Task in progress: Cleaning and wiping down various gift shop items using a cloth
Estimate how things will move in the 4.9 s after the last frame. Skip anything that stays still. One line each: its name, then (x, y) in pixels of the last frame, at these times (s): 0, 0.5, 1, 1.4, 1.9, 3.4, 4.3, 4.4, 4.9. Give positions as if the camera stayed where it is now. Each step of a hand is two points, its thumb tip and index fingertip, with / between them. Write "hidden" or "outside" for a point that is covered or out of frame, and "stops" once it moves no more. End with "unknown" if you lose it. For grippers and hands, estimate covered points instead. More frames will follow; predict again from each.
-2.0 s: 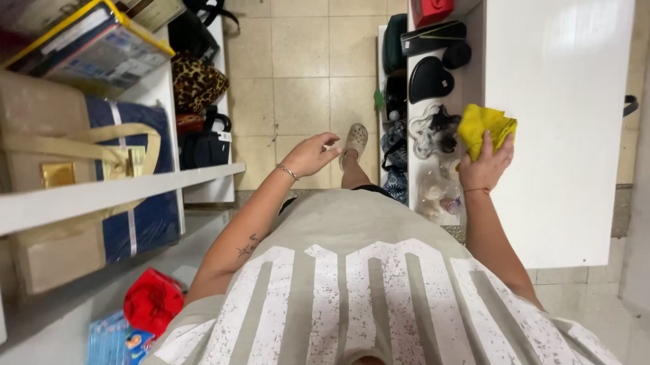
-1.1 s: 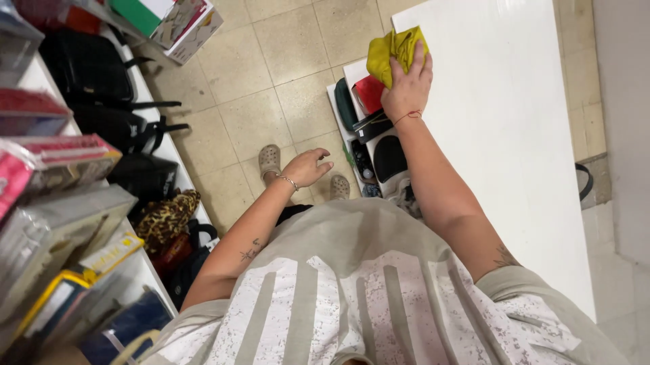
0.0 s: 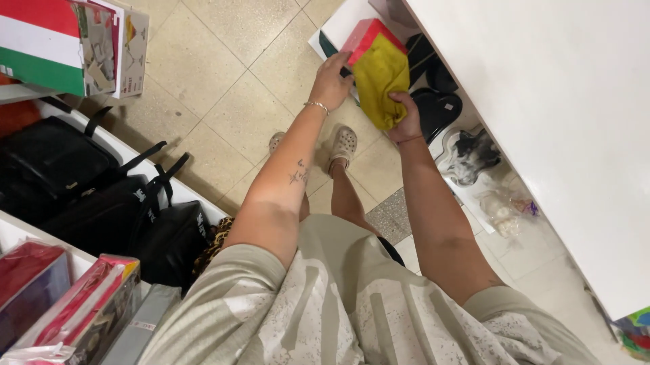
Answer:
yellow cleaning cloth: (381, 81) (358, 148) (338, 95) (367, 94) (448, 90) (348, 229) (339, 204) (417, 149) (623, 38)
red gift box: (366, 39) (331, 88) (299, 104) (300, 126) (367, 187) (230, 254) (319, 188) (365, 168) outside
left hand: (354, 75)/(349, 52) (317, 101)/(297, 74) (285, 118)/(307, 100) (249, 152)/(264, 125) (347, 261)/(312, 155) outside/(77, 320) (323, 286)/(183, 218) (355, 291)/(307, 201) outside
right hand: (390, 91)/(381, 84) (369, 161)/(359, 114) (338, 140)/(334, 106) (376, 110)/(350, 99) (468, 107)/(435, 92) (361, 291)/(364, 232) (390, 240)/(339, 237) (449, 199)/(429, 157) (623, 71)/(612, 28)

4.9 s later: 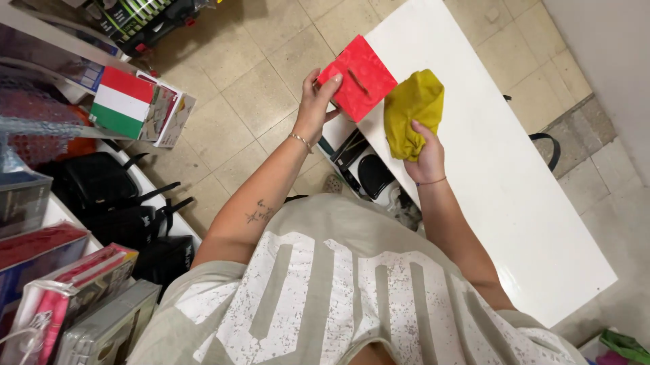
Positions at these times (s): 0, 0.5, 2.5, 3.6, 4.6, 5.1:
yellow cleaning cloth: (412, 112) (406, 127) (329, 121) (204, 101) (306, 111) (393, 171)
red gift box: (356, 78) (389, 61) (382, 66) stops
white box with heart window: hidden hidden (338, 113) (224, 139) (294, 137) (390, 112)
left hand: (337, 76)/(321, 69) (375, 55)/(359, 50) (325, 97)/(325, 91) (232, 150)/(209, 129) (263, 111)/(273, 97) (361, 120)/(362, 105)
right hand: (413, 123)/(411, 109) (406, 143)/(404, 129) (329, 132)/(336, 120) (240, 133)/(231, 107) (332, 155)/(320, 117) (403, 200)/(397, 176)

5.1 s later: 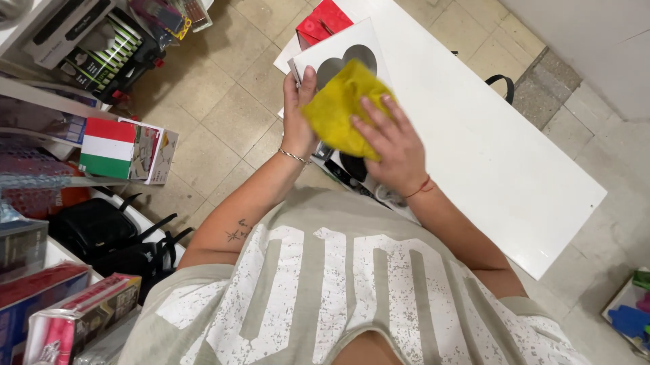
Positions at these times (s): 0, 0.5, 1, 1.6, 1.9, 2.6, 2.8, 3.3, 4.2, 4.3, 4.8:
yellow cleaning cloth: (345, 107) (428, 107) (446, 118) stops
white box with heart window: (338, 69) (369, 108) (392, 126) (383, 142) (379, 151) (379, 137) (375, 142) (373, 141) (371, 138) (371, 136) (364, 134)
left hand: (308, 71)/(311, 66) (326, 81)/(352, 83) (349, 106)/(344, 99) (367, 153)/(347, 101) (367, 154)/(349, 111) (358, 127)/(346, 112) (363, 149)/(349, 108) (363, 145)/(353, 102) (356, 157)/(345, 103) (358, 156)/(347, 101) (363, 129)/(344, 98)
right hand: (369, 143)/(353, 116) (406, 131)/(427, 107) (428, 143)/(412, 101) (419, 136)/(421, 128) (410, 144)/(411, 134) (416, 127)/(416, 116) (421, 122)/(422, 105) (423, 122)/(421, 112) (408, 145)/(412, 130) (407, 143)/(407, 126) (392, 138)/(392, 127)

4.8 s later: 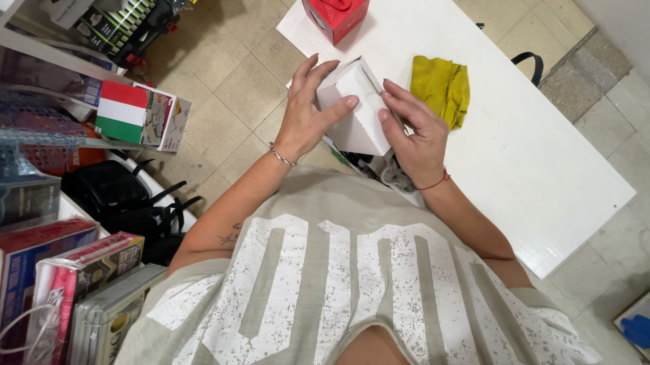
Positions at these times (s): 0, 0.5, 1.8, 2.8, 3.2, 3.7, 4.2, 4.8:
white box with heart window: (353, 105) (352, 105) (337, 102) (333, 107) (331, 109) (340, 101) (339, 99) (342, 86)
left hand: (353, 101)/(337, 65) (355, 101)/(329, 55) (324, 78)/(319, 65) (314, 76)/(320, 68) (312, 79)/(315, 70) (331, 97)/(318, 63) (332, 96)/(314, 57) (332, 83)/(309, 39)
right hand: (382, 112)/(383, 99) (379, 108)/(383, 100) (365, 122)/(366, 83) (336, 157)/(346, 102) (336, 158)/(343, 107) (341, 154)/(357, 96) (339, 154)/(355, 97) (336, 137)/(371, 73)

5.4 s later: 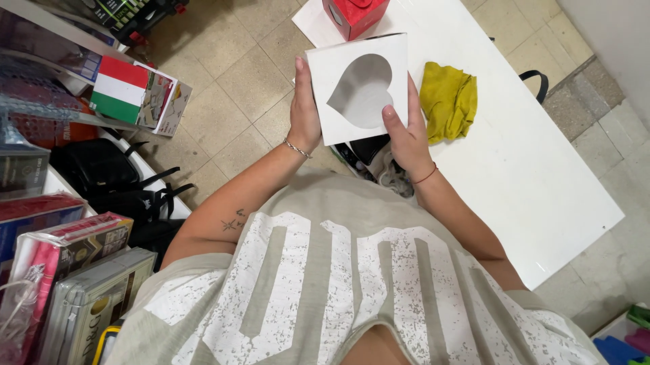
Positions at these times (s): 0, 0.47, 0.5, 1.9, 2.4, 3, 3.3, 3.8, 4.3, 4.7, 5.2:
yellow cleaning cloth: (448, 101) (442, 91) (442, 93) (427, 72) (425, 58) (447, 99) (445, 107) stops
white box with heart window: (359, 89) (367, 79) (367, 77) (363, 75) (357, 70) (377, 59) (375, 60) (376, 74) (365, 89) (357, 85) (354, 86)
left hand: (299, 62)/(319, 51) (354, 105)/(317, 48) (354, 109)/(320, 53) (314, 61)/(332, 73) (320, 64)/(324, 76) (365, 100)/(336, 58) (366, 100)/(334, 57) (381, 117)/(347, 56) (369, 110)/(337, 45) (363, 94)/(326, 49) (361, 86)/(324, 56)
right hand: (389, 107)/(405, 74) (421, 97)/(445, 71) (418, 103)/(449, 75) (416, 91)/(426, 74) (413, 105)/(416, 70) (427, 117)/(446, 98) (404, 114)/(433, 83) (367, 124)/(409, 64) (359, 139)/(379, 80) (374, 109)/(388, 81) (385, 111)/(390, 82)

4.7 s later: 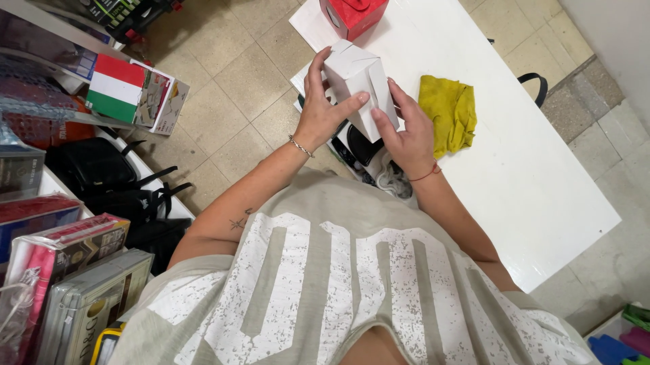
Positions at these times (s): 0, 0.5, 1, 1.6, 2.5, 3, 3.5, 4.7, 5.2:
white box with heart window: (359, 87) (356, 88) (356, 92) (356, 95) (359, 83) (374, 104) (366, 94) (354, 92) (360, 93)
left hand: (364, 96)/(327, 50) (362, 89)/(325, 57) (371, 103)/(327, 61) (368, 102)/(327, 62) (380, 133)/(334, 66) (369, 159)/(346, 80) (368, 154)/(351, 79) (321, 77)/(346, 73) (320, 67)/(366, 68)
right hand: (376, 112)/(390, 84) (386, 114)/(392, 85) (380, 107)/(389, 83) (388, 107)/(389, 82) (418, 108)/(412, 98) (464, 83)/(458, 72) (424, 108)/(418, 88) (398, 141)/(402, 86) (397, 113)/(431, 66)

